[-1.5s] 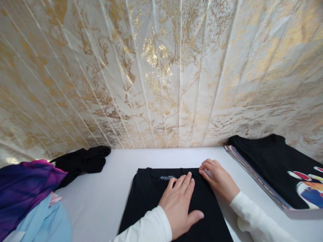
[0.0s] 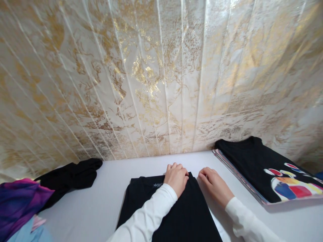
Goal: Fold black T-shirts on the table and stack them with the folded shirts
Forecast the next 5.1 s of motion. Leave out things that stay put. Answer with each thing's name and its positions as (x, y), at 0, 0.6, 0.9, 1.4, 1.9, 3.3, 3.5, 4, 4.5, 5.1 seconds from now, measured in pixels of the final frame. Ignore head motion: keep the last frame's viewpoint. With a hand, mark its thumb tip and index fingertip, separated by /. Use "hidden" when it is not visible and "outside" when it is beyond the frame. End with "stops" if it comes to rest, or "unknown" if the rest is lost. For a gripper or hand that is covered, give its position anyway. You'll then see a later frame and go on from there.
black T-shirt with white neck label: (167, 210) (167, 211) (168, 212) (168, 212) (168, 212) (162, 220) (162, 220) (159, 223) (151, 225) (155, 224)
left hand: (190, 176)/(189, 178) (196, 173)/(193, 175) (192, 173)/(192, 174) (192, 170)/(192, 170) (194, 178)/(194, 178) unknown
right hand: (200, 174)/(200, 180) (197, 183)/(200, 190) (195, 181)/(195, 183) (192, 181)/(197, 186) (200, 186)/(195, 175) (182, 215)/(178, 189) (195, 226)/(186, 201) (130, 192)/(135, 194) (132, 203)/(141, 202) (127, 200)/(133, 201)

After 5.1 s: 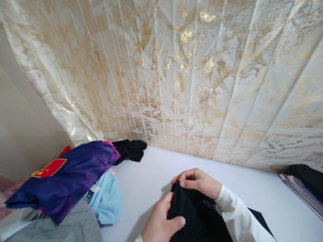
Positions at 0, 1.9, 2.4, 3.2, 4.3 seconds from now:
black T-shirt with white neck label: (204, 220) (205, 224) (205, 225) outside (203, 233)
right hand: (181, 185)/(183, 188) (177, 185)/(176, 185) (181, 177)/(180, 177) outside/(241, 231) (219, 239)/(224, 206)

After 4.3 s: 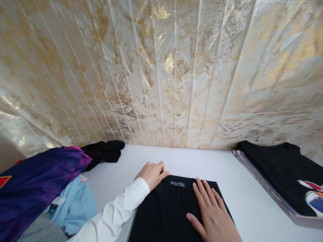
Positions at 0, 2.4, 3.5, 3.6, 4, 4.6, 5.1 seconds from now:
black T-shirt with white neck label: (177, 212) (175, 206) (175, 203) stops
left hand: (168, 172)/(163, 173) (143, 225)/(136, 193) (152, 178)/(152, 177) (152, 178)/(151, 179) (154, 176)/(150, 178) (150, 206)/(147, 187) (139, 221)/(141, 192)
right hand: (188, 212)/(192, 185) (148, 174)/(154, 179) (150, 179)/(155, 185) (151, 181)/(154, 185) (151, 185)/(150, 182) (154, 180)/(152, 180) (153, 178)/(151, 172)

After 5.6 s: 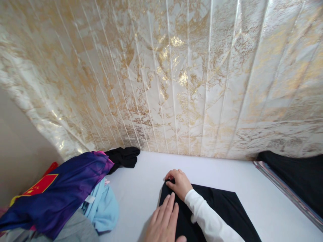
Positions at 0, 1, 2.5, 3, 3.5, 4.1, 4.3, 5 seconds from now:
left hand: (180, 236)/(178, 205) (189, 222)/(180, 190) (196, 226)/(183, 191) outside/(250, 235) outside/(234, 203) (181, 194)/(179, 175) (174, 179)/(176, 178) (182, 200)/(185, 182)
right hand: (169, 183)/(166, 181) (213, 213)/(218, 191) (207, 205)/(210, 184) (233, 189)/(232, 191) (231, 188)/(236, 194) (214, 212)/(212, 188) (209, 215)/(210, 189) (212, 216)/(212, 189)

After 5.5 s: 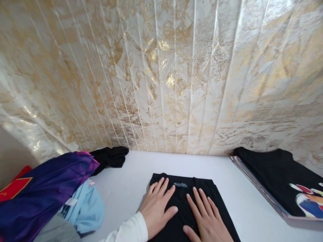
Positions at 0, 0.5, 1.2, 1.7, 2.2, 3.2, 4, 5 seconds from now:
black T-shirt with white neck label: (182, 210) (182, 210) (183, 208) (183, 209) (183, 209) (183, 211) (183, 211) (224, 207)
left hand: (176, 210)/(177, 188) (181, 216)/(178, 187) (185, 181)/(183, 180) (193, 182)/(191, 179) (188, 176)/(185, 176) (171, 208)/(167, 182) (166, 233)/(168, 205) (206, 219)/(197, 188)
right hand: (185, 226)/(186, 196) (186, 224)/(187, 195) (194, 217)/(196, 191) (193, 218)/(197, 190) (193, 219)/(195, 191) (195, 201)/(197, 180) (198, 229)/(198, 199) (255, 194)/(236, 177)

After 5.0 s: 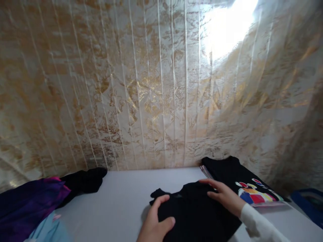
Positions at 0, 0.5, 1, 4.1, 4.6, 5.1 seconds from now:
black T-shirt with white neck label: (194, 214) (241, 176) (241, 180) (211, 179) stops
crumpled black garment: (83, 182) (83, 182) (83, 182) (91, 171) (124, 181) (122, 194)
left hand: (171, 220)/(168, 197) (237, 190)/(221, 172) (227, 192)/(221, 177) (94, 161)/(91, 160) (114, 151)/(109, 161) (121, 162)/(117, 176)

